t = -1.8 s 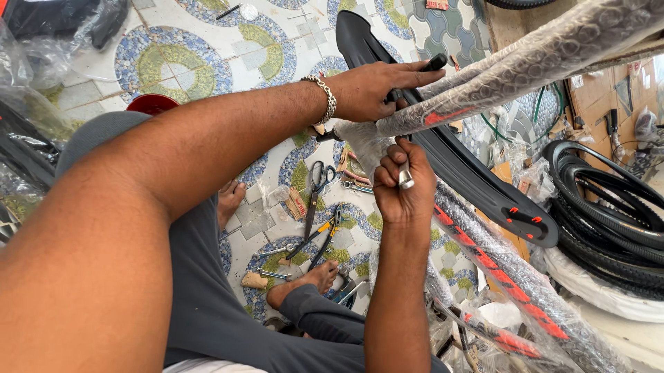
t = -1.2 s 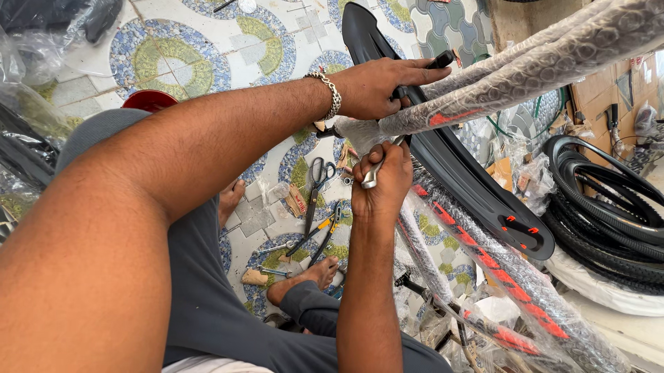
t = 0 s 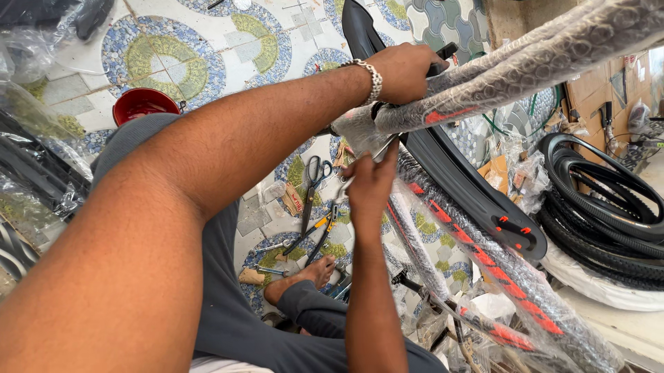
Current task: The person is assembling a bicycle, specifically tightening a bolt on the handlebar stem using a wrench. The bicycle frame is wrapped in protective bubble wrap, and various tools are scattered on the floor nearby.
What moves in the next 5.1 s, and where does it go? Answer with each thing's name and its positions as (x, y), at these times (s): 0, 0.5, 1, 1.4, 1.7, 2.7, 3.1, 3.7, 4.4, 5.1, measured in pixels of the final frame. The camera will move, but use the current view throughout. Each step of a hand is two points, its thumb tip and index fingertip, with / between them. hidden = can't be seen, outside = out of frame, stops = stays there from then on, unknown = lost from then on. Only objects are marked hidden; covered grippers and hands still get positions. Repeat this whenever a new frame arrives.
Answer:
silver wrench: (365, 168) (388, 159) (378, 157) (374, 158) (373, 154) (373, 155) (372, 149) (386, 159) (383, 155) (371, 147)
bubble-wrapped bicycle frame with fork and black mudguard: (436, 157) (438, 155) (440, 155) (437, 156) (436, 155) (437, 150) (436, 152) (439, 147) stops
left hand: (413, 83)/(440, 66) (401, 97)/(450, 65) (401, 100)/(452, 59) (400, 100)/(444, 59) (399, 97)/(448, 58) (402, 95)/(449, 56) (397, 101)/(449, 60) (400, 92)/(452, 53) (410, 93)/(451, 52) (405, 93)/(436, 60)
right hand: (368, 156)/(394, 138) (393, 137)/(393, 136) (362, 157)/(400, 141) (362, 157)/(397, 144) (360, 153)/(397, 139) (363, 152)/(398, 138) (364, 147)/(399, 137) (392, 136)/(388, 129) (389, 131)/(389, 129) (366, 144)/(401, 130)

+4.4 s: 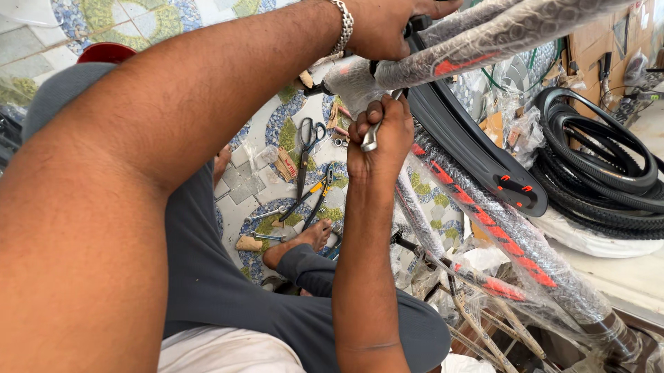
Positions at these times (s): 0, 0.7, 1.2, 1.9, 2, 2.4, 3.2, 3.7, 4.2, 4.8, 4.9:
silver wrench: (380, 124) (367, 115) (370, 112) (379, 126) (374, 123) (373, 118) (374, 109) (368, 121) (390, 124) (362, 116) (365, 119)
left hand: (413, 52)/outside (408, 52)/(446, 12) (399, 52)/outside (416, 54)/(461, 5) (414, 52)/(462, 3) (403, 47)/outside (397, 48)/(467, 0) (401, 49)/(465, 3) stops
right hand: (388, 97)/(388, 94) (362, 111)/(401, 95) (363, 107)/(401, 99) (384, 101)/(386, 84) (379, 101)/(390, 83) (364, 115)/(404, 99) (366, 101)/(405, 93) (369, 108)/(399, 88) (397, 95)/(393, 93) (365, 107)/(397, 89) (364, 110)/(399, 94)

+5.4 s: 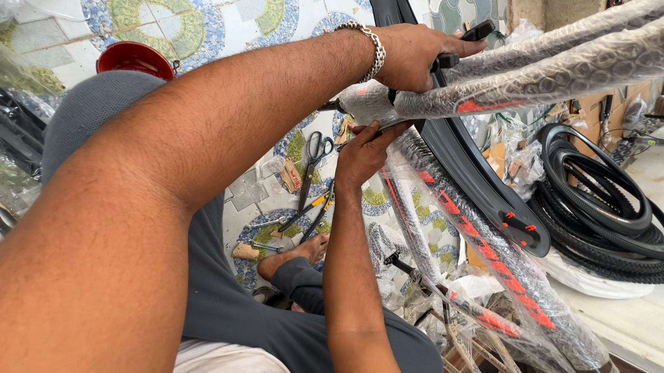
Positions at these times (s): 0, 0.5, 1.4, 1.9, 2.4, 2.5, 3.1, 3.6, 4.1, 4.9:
silver wrench: (376, 133) (372, 148) (388, 144) (378, 136) (373, 135) (374, 132) (381, 151) (386, 150) (382, 151) (375, 135)
left hand: (414, 78)/(483, 41) (423, 77)/(494, 33) (429, 77)/(495, 36) (420, 69)/(486, 32) (415, 80)/(485, 43) (416, 80)/(486, 42) (428, 79)/(490, 42) (426, 84)/(489, 42) (428, 75)/(495, 45) (418, 83)/(484, 52)
right hand: (375, 122)/(414, 120) (377, 129)/(403, 109) (400, 123)/(406, 114) (370, 130)/(409, 118) (370, 126)/(411, 121) (370, 124)/(411, 118) (388, 130)/(402, 112) (395, 125)/(397, 114) (392, 125)/(395, 115) (376, 126)/(384, 126)

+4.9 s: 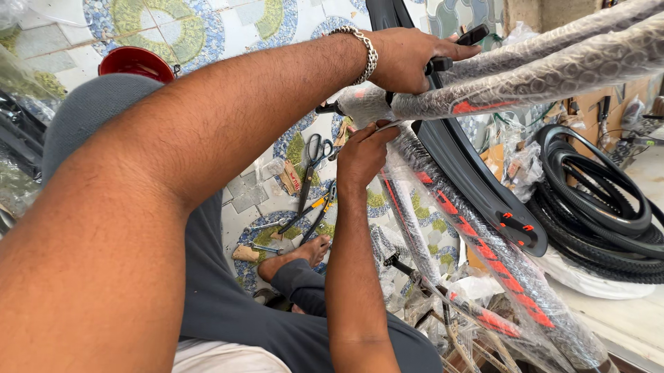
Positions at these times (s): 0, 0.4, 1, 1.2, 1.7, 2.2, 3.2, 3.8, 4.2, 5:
silver wrench: (371, 133) (376, 139) (380, 137) (373, 139) (374, 144) (369, 136) (376, 152) (376, 148) (369, 132) (369, 145)
bubble-wrapped bicycle frame with fork and black mudguard: (449, 146) (448, 151) (432, 151) (428, 150) (439, 152) (441, 156) (442, 157) (443, 154) stops
left hand: (412, 80)/(477, 48) (426, 91)/(439, 70) (426, 79)/(413, 73) (425, 79)/(412, 77) (429, 88)/(437, 78) (424, 85)/(436, 78) (423, 85)/(432, 70) (425, 85)/(431, 70) (421, 87)/(424, 79) (423, 80)/(424, 71)
right hand: (372, 124)/(381, 124) (368, 132)/(379, 129) (388, 126)/(370, 130) (386, 122)/(372, 122) (363, 143)/(369, 141) (366, 130)/(375, 135) (378, 137)/(378, 135) (368, 145)/(374, 142) (363, 129)/(379, 134) (365, 138)/(370, 137)

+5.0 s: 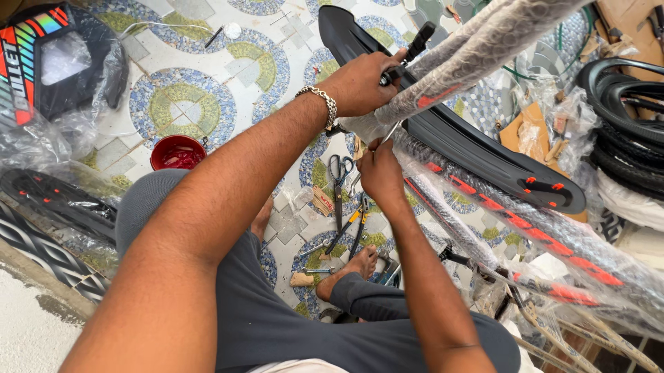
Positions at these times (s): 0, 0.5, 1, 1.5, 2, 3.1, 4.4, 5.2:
silver wrench: (375, 154) (373, 161) (378, 158) (372, 140) (363, 155) (362, 152) (365, 157) (359, 146)
left hand: (393, 88)/(393, 79) (394, 90)/(399, 75) (392, 90)/(399, 79) (392, 90)/(398, 81) (391, 87)/(401, 51) (388, 82)/(399, 84) (387, 87)/(393, 85) (390, 81)/(395, 72)
right hand: (368, 150)/(373, 147) (371, 149)/(374, 144) (371, 157)/(374, 152) (364, 141)/(371, 136) (380, 142)/(361, 155) (374, 140)/(361, 155) (367, 143)/(363, 145) (357, 134)/(348, 145)

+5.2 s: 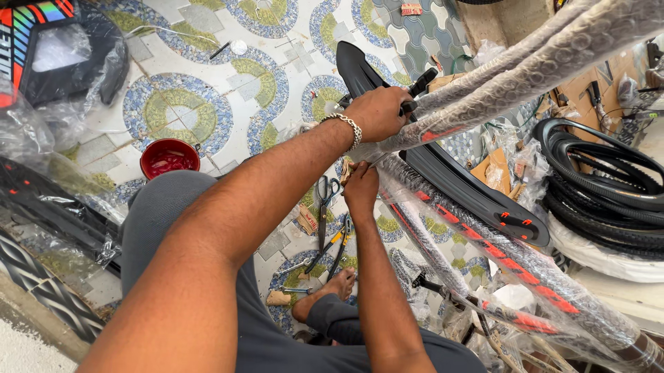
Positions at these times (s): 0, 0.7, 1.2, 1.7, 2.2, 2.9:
silver wrench: (361, 171) (378, 183) (367, 182) (339, 159) (359, 183) (295, 243)
bubble-wrapped bicycle frame with fork and black mudguard: (427, 168) (432, 164) (428, 172) (409, 167) (444, 194) (431, 189)
left hand: (403, 117)/(406, 110) (403, 116)/(407, 109) (404, 120)/(406, 118) (389, 109)/(387, 98) (445, 150)/(444, 126) (454, 116)/(450, 90)
right hand: (361, 160)/(350, 169) (373, 172)/(369, 179) (366, 173)/(356, 178) (334, 158)/(325, 158) (357, 178)/(350, 177) (299, 241)/(307, 238)

